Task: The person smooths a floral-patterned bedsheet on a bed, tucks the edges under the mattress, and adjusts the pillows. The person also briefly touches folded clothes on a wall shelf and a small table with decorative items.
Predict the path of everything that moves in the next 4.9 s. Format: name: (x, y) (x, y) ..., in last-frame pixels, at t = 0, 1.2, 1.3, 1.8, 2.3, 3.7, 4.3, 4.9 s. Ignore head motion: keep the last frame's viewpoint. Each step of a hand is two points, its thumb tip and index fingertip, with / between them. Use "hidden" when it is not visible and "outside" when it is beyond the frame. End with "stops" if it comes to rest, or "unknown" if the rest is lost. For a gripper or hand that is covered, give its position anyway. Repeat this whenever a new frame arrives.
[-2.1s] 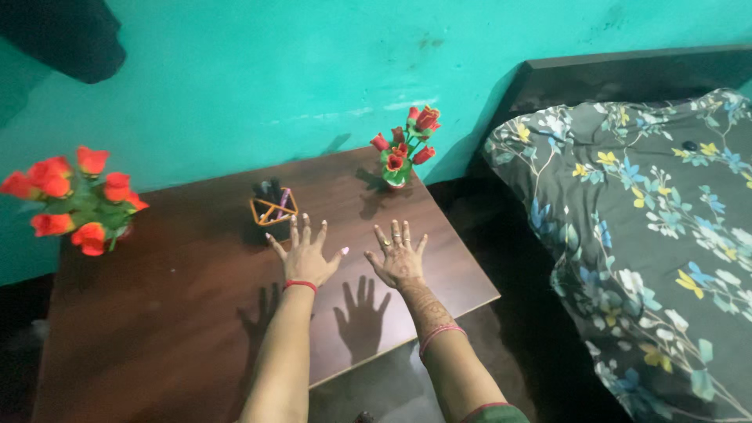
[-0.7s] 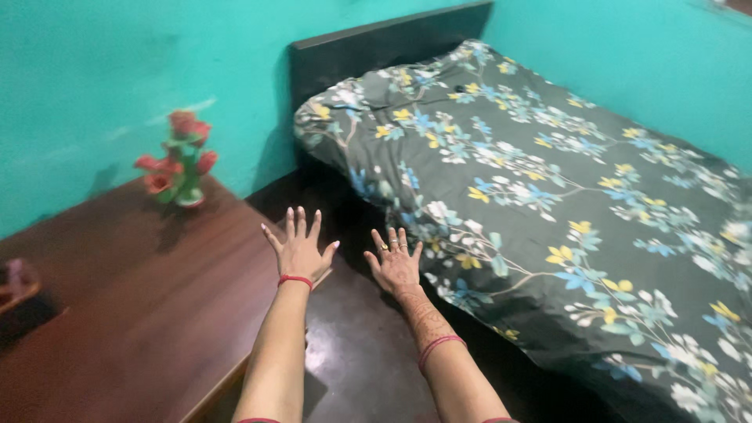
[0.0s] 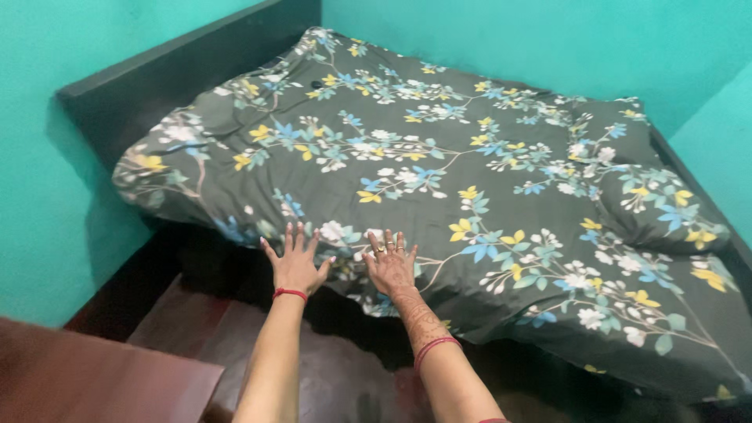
grey floral bedsheet: (429, 188) (429, 188) (429, 188) (429, 188) (429, 188) (342, 121) (338, 121) (345, 119)
left hand: (331, 260)/(316, 230) (349, 165)/(339, 147) (348, 161)/(338, 144) (308, 153)/(299, 137) (252, 149)/(240, 135) (183, 164)/(188, 162) (166, 173)/(165, 173) (180, 160)/(168, 162)
right hand: (365, 256)/(371, 232) (377, 169)/(383, 155) (374, 166)/(380, 153) (339, 160)/(347, 148) (288, 151)/(294, 139) (212, 185)/(214, 182) (194, 175)/(195, 180) (200, 179)/(201, 182)

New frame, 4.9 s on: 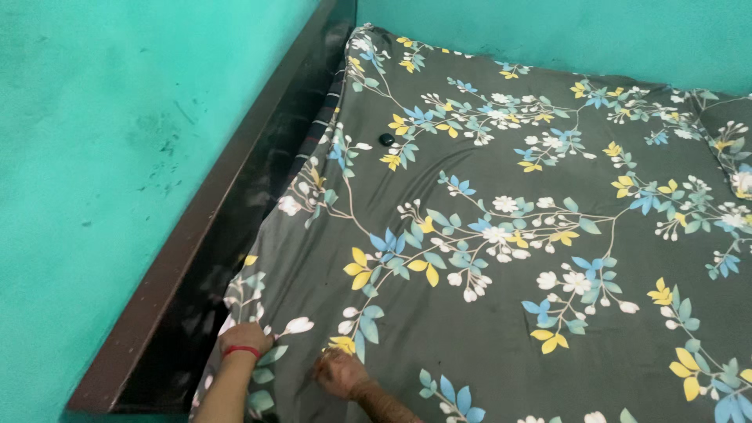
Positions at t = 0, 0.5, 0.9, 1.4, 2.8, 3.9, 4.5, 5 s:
grey floral bedsheet: (523, 243) (529, 239) (523, 238) (520, 215) (479, 174) (483, 180) (513, 212) (527, 229)
left hand: (275, 337)/(254, 337) (312, 277)/(299, 258) (312, 244)/(300, 227) (316, 187)/(305, 174) (332, 151)/(323, 144) (304, 163)/(299, 166) (317, 197)/(303, 179) (342, 198)/(329, 177)
right hand: (320, 375)/(318, 372) (390, 305)/(391, 287) (390, 287)/(387, 266) (379, 262)/(378, 232) (381, 149)/(389, 139) (304, 170)/(304, 158) (357, 189)/(360, 192) (361, 213)/(366, 204)

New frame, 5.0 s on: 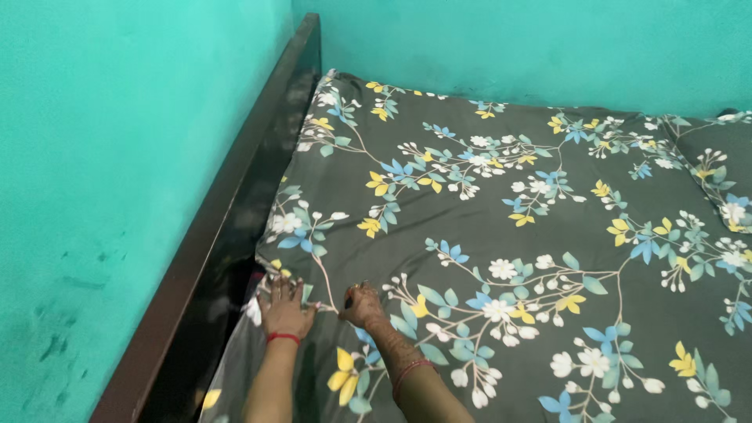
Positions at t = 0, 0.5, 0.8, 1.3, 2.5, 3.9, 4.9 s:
small black case: hidden (353, 352) (367, 380) outside hidden hidden hidden
left hand: (317, 305)/(299, 278) (328, 351)/(297, 321) (325, 377)/(296, 347) outside/(279, 411) unknown
right hand: (342, 316)/(347, 301) (347, 347)/(343, 311) (352, 367)/(356, 326) outside/(357, 389) outside unknown

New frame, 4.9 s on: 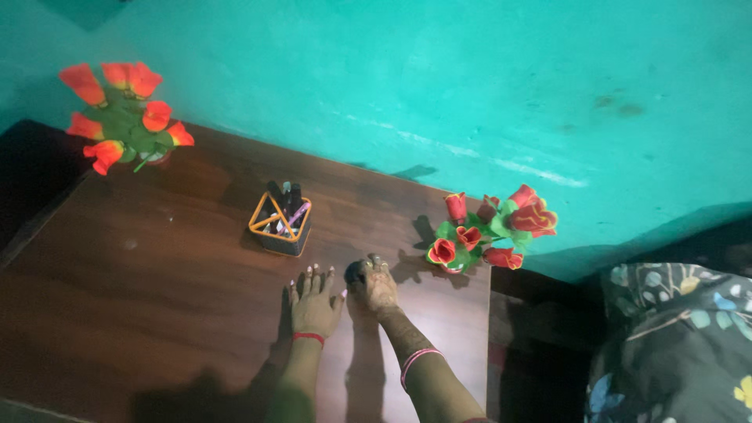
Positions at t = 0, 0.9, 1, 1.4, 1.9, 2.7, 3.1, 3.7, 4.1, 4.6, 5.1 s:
grey floral bedsheet: (681, 352) (681, 352) (681, 352) (681, 352) (681, 352) (681, 352) (681, 352) outside outside outside outside
small black case: (354, 274) (374, 289) (374, 289) hidden hidden hidden hidden hidden hidden hidden hidden
left hand: (343, 293)/(330, 266) (555, 346)/(546, 303) (604, 364)/(597, 320) outside outside outside outside outside outside outside outside
right hand: (359, 281)/(364, 263) (589, 359)/(601, 339) (641, 386)/(653, 365) outside outside outside outside outside outside outside outside

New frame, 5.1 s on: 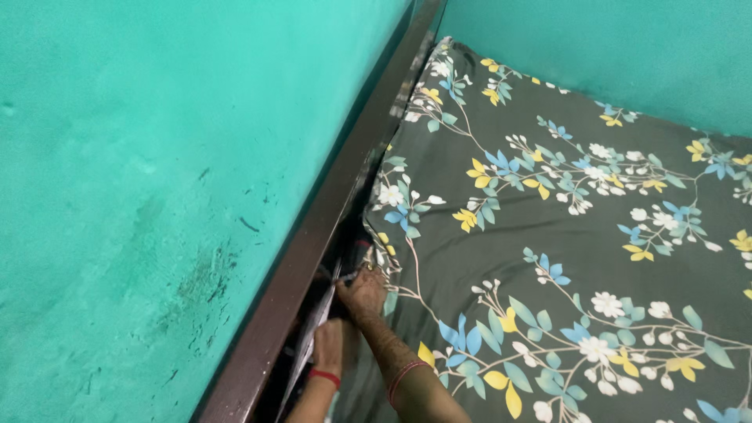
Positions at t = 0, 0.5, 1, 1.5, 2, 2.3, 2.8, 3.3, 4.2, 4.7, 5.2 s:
grey floral bedsheet: (587, 317) (593, 310) (613, 322) (611, 327) (608, 323) (619, 335) (623, 347) (665, 371) (553, 284) stops
left hand: (348, 334)/(346, 341) (341, 292)/(336, 289) (362, 286)/(343, 291) (369, 301)/(373, 309) (368, 303)/(375, 302) (337, 292)/(346, 291) (342, 310)/(318, 308) (364, 348)/(350, 311) outside/(531, 376) outside/(655, 415) outside
right hand: (341, 284)/(367, 266) (367, 272)/(368, 270) (386, 275)/(393, 266) (375, 253)/(375, 253) (353, 281)/(354, 277) (338, 284)/(336, 268) (322, 351)/(322, 318) (452, 422)/(455, 390) outside outside outside

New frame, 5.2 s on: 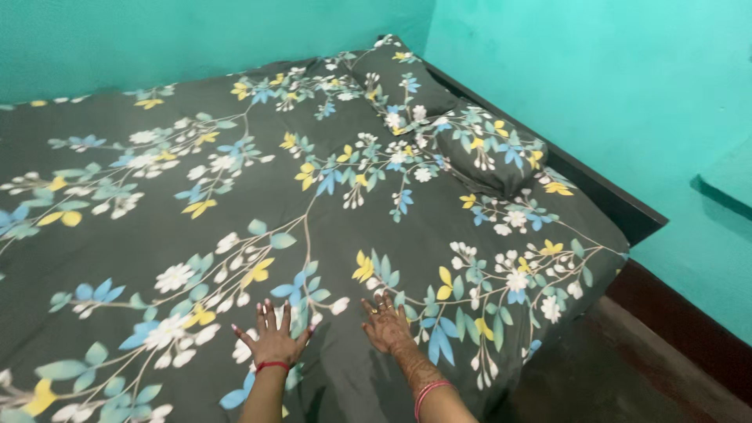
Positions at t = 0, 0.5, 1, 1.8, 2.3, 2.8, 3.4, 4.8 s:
grey floral pillow: (491, 152) (491, 152) (491, 152) (491, 152) (491, 152) (491, 152) (490, 147) (537, 180)
left hand: (312, 328)/(287, 302) (372, 299)/(343, 275) (420, 283)/(390, 263) (461, 234)/(435, 217) (493, 205)/(467, 190) (492, 193)/(465, 185) (491, 173)/(463, 190) (525, 214)/(509, 228)
right hand: (364, 325)/(364, 299) (412, 298)/(412, 275) (454, 280)/(448, 257) (497, 236)/(489, 217) (514, 208)/(509, 191) (517, 185)/(517, 169) (519, 153)/(527, 171) (567, 184)/(572, 192)

